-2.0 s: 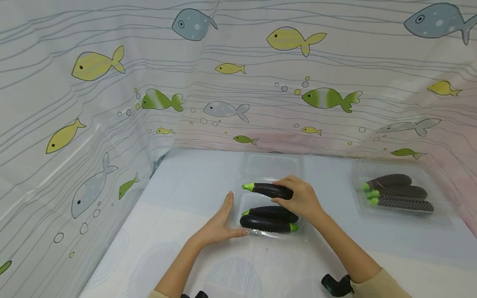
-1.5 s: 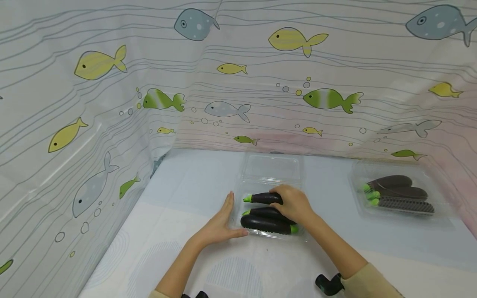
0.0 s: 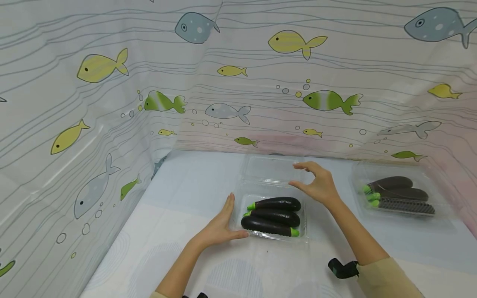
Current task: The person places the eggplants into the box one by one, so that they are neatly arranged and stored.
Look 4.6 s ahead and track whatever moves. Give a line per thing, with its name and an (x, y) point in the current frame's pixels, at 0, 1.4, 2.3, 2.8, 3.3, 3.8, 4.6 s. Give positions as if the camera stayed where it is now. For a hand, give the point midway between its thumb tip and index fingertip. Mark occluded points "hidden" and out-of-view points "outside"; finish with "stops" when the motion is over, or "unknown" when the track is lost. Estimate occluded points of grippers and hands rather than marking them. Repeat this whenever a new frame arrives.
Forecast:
right hand: (290, 176) (299, 176) (301, 177) (303, 179) stops

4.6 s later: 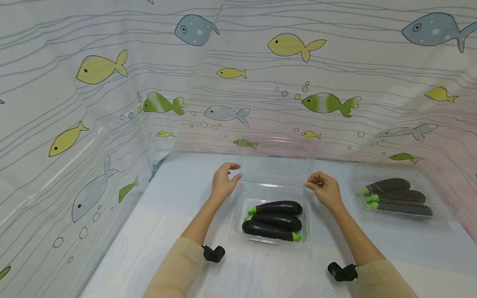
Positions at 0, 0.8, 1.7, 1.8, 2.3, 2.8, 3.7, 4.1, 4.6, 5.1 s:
clear plastic clamshell box: (274, 196) (275, 197) (274, 198) (274, 198) (274, 199) (274, 201) (273, 209) stops
left hand: (236, 171) (235, 174) (232, 160) (232, 159) (231, 160) (230, 164) (224, 192) (224, 226) (225, 235) (224, 229)
right hand: (304, 183) (309, 172) (311, 170) (311, 171) (313, 168) (316, 165) (316, 206) (312, 239) (307, 250) (306, 245)

